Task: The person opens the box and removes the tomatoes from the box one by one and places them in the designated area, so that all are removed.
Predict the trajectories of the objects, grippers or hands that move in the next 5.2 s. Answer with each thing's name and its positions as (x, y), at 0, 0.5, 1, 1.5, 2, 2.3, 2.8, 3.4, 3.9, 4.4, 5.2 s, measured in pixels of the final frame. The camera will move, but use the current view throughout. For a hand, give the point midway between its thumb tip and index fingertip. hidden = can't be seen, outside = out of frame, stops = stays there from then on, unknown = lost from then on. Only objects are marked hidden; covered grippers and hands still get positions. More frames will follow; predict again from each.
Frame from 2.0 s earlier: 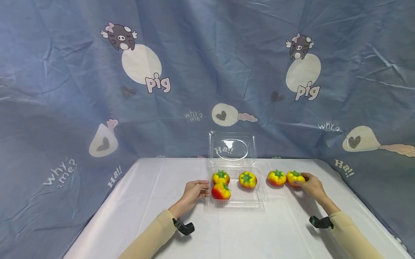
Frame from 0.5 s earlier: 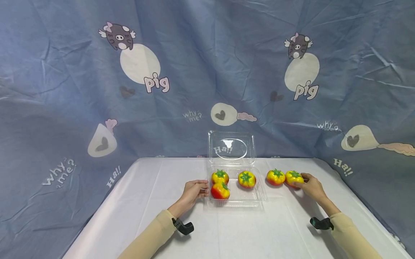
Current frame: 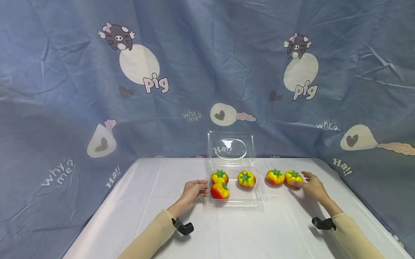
right hand: (293, 177) (290, 174) (286, 172) (279, 171) (268, 174) (261, 174) (253, 174) (250, 176) (245, 177) (243, 177) (239, 179)

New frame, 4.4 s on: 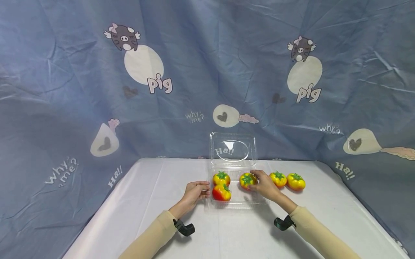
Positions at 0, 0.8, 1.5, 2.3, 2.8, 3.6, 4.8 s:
yellow-red tomato: (248, 181) (244, 182) (243, 182) (242, 181) (243, 180) (247, 178) (260, 176)
right hand: (245, 179) (241, 181) (241, 181) (240, 180) (240, 178) (244, 176) (258, 174)

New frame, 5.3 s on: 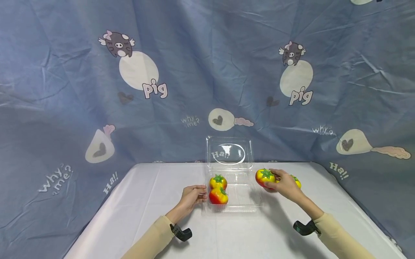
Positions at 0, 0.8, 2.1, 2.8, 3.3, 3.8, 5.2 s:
yellow-red tomato: (265, 178) (276, 179) (283, 190) (291, 194) (292, 194) (293, 195) (294, 198)
right hand: (263, 176) (273, 177) (280, 190) (289, 193) stops

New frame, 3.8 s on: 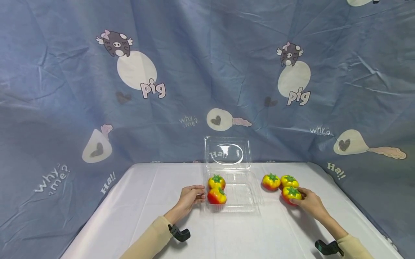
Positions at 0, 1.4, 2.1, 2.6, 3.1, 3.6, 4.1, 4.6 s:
right hand: (290, 194) (289, 194) (291, 188) (290, 186) (284, 181) (276, 177) (265, 175) (254, 173)

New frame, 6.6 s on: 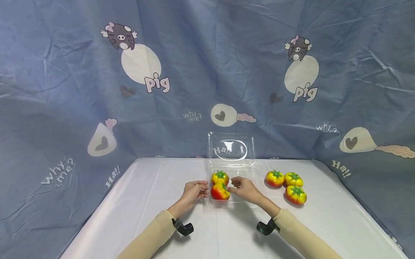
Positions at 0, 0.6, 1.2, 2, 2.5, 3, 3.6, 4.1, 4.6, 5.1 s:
yellow-red tomato: (220, 192) (220, 192) (221, 192) (222, 193) (223, 192) (225, 191) (228, 189) (232, 186) (237, 184) (242, 183)
right hand: (225, 185) (222, 190) (219, 194) (220, 193) (221, 191) (223, 190) (226, 187) (230, 184) (236, 181) (241, 181)

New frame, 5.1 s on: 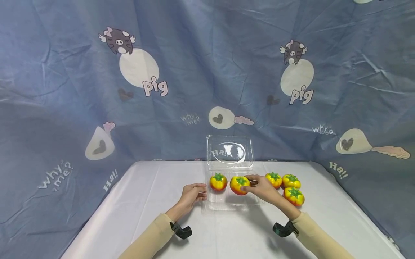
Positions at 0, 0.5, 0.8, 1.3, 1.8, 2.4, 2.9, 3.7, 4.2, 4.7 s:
yellow-red tomato: (240, 185) (244, 186) (247, 187) (251, 187) (257, 188) (273, 184) (287, 182) (301, 191) (301, 199) (301, 209)
right hand: (239, 183) (243, 184) (246, 185) (250, 185) (257, 186) (273, 183) (286, 180) (300, 189) (301, 196) (299, 206)

